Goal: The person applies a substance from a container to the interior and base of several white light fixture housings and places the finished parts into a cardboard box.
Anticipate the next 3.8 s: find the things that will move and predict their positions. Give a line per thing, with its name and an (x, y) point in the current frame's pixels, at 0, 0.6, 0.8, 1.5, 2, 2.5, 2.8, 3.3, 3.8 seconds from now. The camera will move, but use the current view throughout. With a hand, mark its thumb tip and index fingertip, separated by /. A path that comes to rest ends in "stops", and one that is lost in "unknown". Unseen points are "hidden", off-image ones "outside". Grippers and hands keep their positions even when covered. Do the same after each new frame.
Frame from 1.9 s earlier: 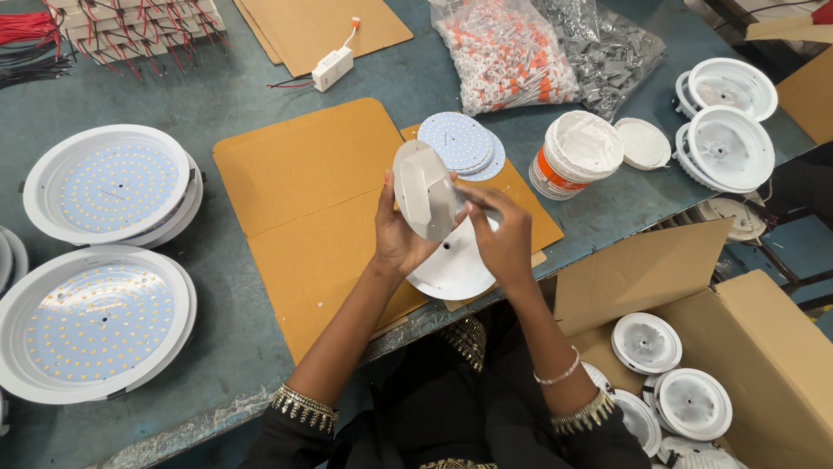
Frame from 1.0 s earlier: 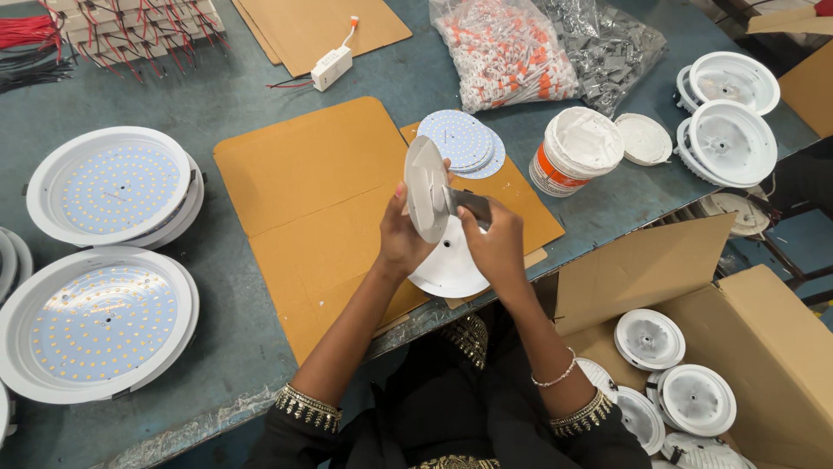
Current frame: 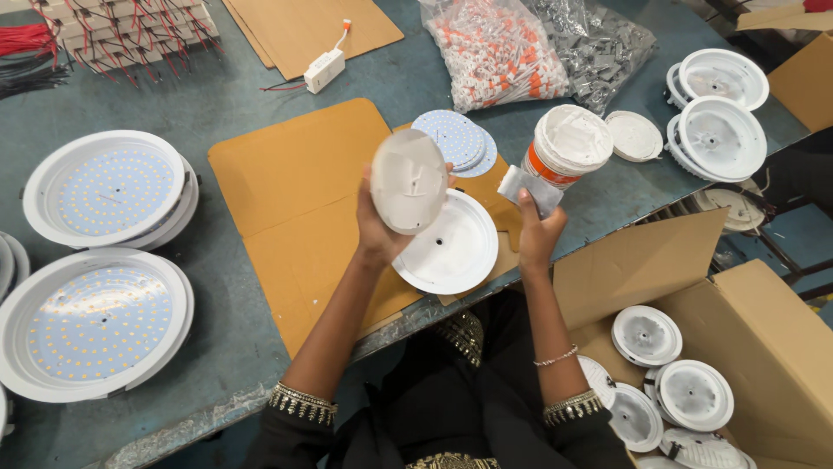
round LED board: (409, 181) (461, 243) (457, 242) (443, 206) outside outside outside outside hidden
white round light housing: (444, 242) (444, 242) (455, 239) (441, 200) outside outside outside outside hidden
flat metal scraper: (530, 190) (549, 195) (553, 194) (565, 171) (561, 157) (558, 159) (557, 159) (559, 164) (447, 237)
left hand: (366, 172)/(423, 146) (466, 255)/(463, 188) (451, 241)/(429, 176) (419, 210)/(402, 174) outside outside outside (69, 372)/(6, 403) (456, 265)/(452, 274)
right hand: (525, 190)/(523, 191) (547, 198)/(549, 188) (551, 196)/(552, 187) (563, 176)/(570, 164) (558, 159)/(572, 154) (555, 160)/(560, 149) (555, 160)/(560, 150) (572, 161)/(557, 144) (467, 248)/(456, 258)

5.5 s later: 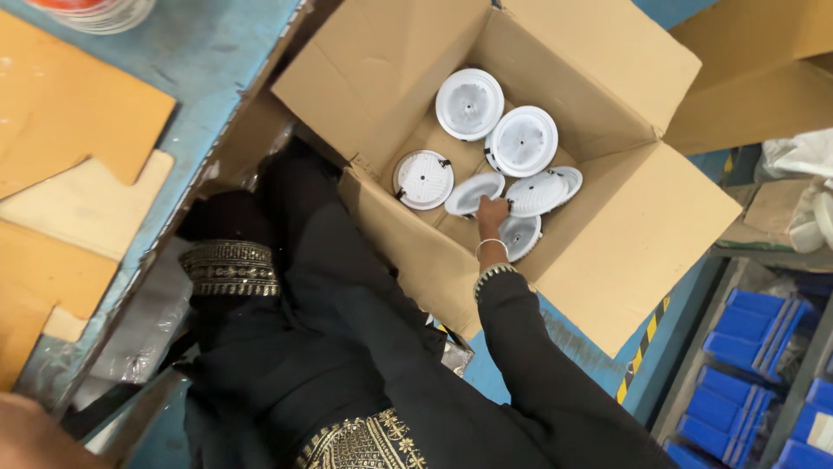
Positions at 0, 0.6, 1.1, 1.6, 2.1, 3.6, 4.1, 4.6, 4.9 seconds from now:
white round light housing: (474, 194) (423, 163) outside outside outside outside outside outside outside
left hand: outside/(1, 374) outside outside outside outside outside outside outside outside
right hand: (482, 187)/(487, 198) (470, 186)/(464, 166) outside/(2, 212) outside outside outside outside outside outside

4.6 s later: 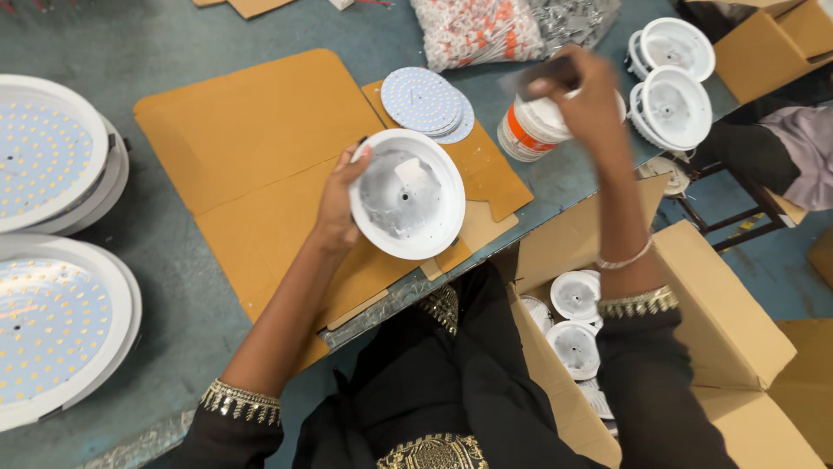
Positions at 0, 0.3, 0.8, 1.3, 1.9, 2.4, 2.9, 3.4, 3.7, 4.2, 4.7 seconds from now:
flat metal scraper: (544, 78) (559, 92) (555, 89) (550, 98) (582, 86) (605, 81) (579, 90) (601, 76) (594, 62) (434, 163) (442, 199)
white round light housing: (406, 194) (388, 185) (388, 184) (388, 185) (387, 186) (387, 187) (386, 184) (386, 184) (392, 182) (401, 181) (413, 185)
left hand: (368, 151)/(375, 139) (355, 144)/(356, 132) (354, 144)/(354, 133) (354, 146)/(351, 132) (351, 148)/(350, 134) (349, 145)/(352, 134) (349, 145)/(352, 133) (347, 145)/(351, 135) (355, 143)/(353, 133) (364, 143)/(363, 132) (391, 160)/(382, 136)
right hand: (538, 89)/(547, 72) (562, 99)/(574, 71) (547, 91)/(547, 83) (547, 109)/(543, 90) (586, 90)/(579, 73) (606, 89)/(602, 74) (580, 94)/(575, 82) (603, 81)/(604, 65) (604, 72)/(605, 50) (440, 175)/(435, 153) (446, 205)/(445, 191)

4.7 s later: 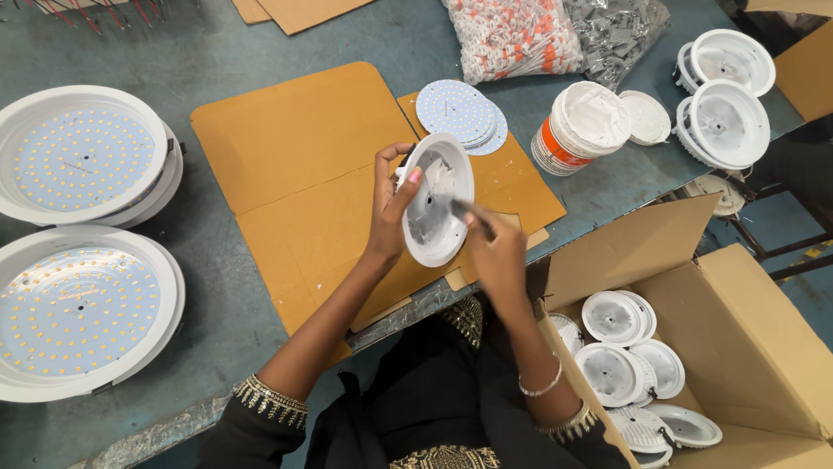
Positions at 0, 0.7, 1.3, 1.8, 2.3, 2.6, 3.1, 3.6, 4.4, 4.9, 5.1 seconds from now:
flat metal scraper: (466, 214) (466, 176) (440, 252) (448, 208) (436, 242) (458, 187) (472, 196) (454, 229) (464, 232) (441, 189) (421, 222)
right hand: (470, 220)/(469, 205) (453, 184)/(457, 168) (449, 250)/(424, 235) (470, 221)/(459, 200) (433, 247)/(436, 234) (464, 194)/(462, 176) (468, 200)/(460, 180) (456, 233)/(446, 214) (460, 234)/(458, 215) (439, 197)/(433, 174) (430, 231)/(414, 201)

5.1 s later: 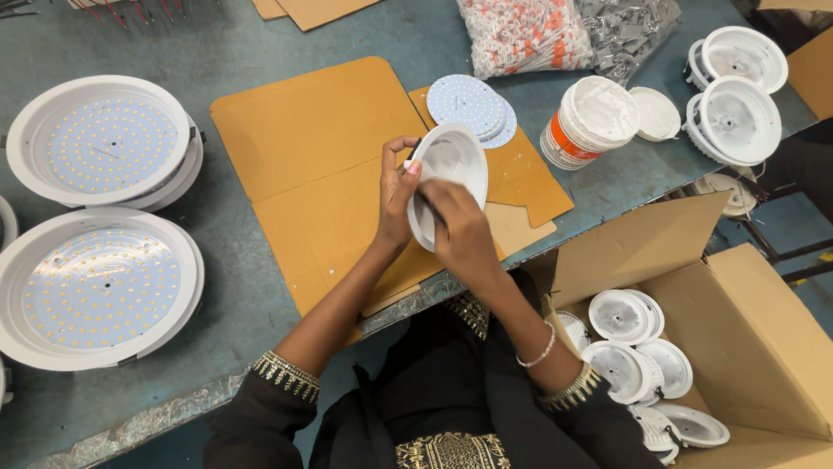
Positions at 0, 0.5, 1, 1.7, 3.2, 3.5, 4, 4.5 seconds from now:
flat metal scraper: (429, 206) (459, 158) (471, 176) (465, 166) (459, 215) (468, 212) (483, 182) (542, 175)
white round light housing: (448, 185) (439, 186) (442, 190) (439, 192) (442, 190) (446, 192) (431, 182) (407, 192)
left hand: (415, 165)/(415, 142) (410, 163)/(411, 144) (415, 166)/(414, 145) (415, 171)/(414, 149) (417, 167)/(416, 146) (423, 173)/(419, 150) (396, 149)/(398, 138) (351, 143)/(342, 148)
right hand: (439, 215)/(423, 186) (473, 176)/(462, 151) (469, 181)/(466, 165) (469, 175)/(464, 152) (465, 228)/(453, 203) (473, 225)/(467, 205) (485, 184)/(477, 175) (548, 178)/(546, 171)

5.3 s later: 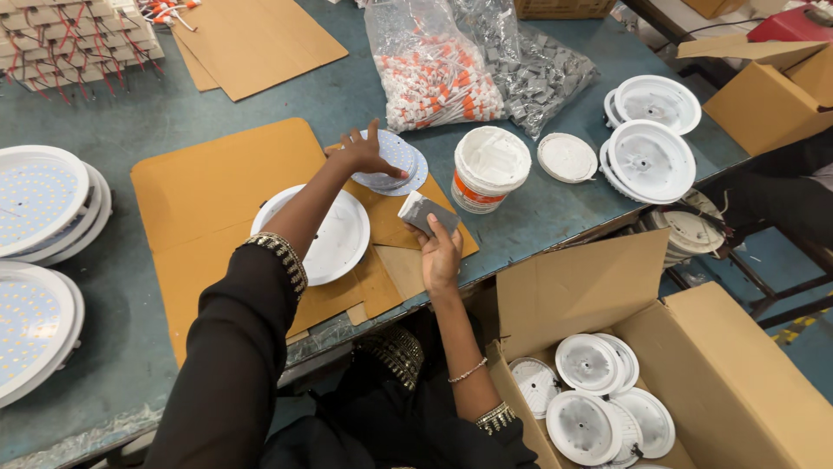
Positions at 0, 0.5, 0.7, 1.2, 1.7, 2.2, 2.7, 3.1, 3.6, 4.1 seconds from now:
flat metal scraper: (428, 215) (420, 216) (410, 220) (419, 189) (475, 145) (474, 145) (479, 139) (475, 132) (309, 163) (236, 193)
round LED board: (381, 158) (263, 151) (193, 180) (188, 188) (195, 188) (197, 187) (208, 191) (217, 192) (273, 198) (282, 195)
left hand: (412, 182)/(379, 115) (214, 143)/(276, 132) (106, 183)/(202, 147) (81, 190)/(182, 149) (84, 189)/(182, 149) (83, 186)/(184, 149) (98, 187)/(200, 154) (116, 188)/(210, 158) (183, 188)/(269, 168) (209, 183)/(281, 171)
right hand: (433, 218)/(429, 209) (425, 218)/(423, 211) (413, 221)/(410, 215) (433, 194)/(428, 186) (471, 149)/(484, 124) (473, 141)/(484, 126) (474, 133)/(496, 120) (478, 128)/(500, 115) (319, 170)/(314, 148) (254, 227)/(237, 199)

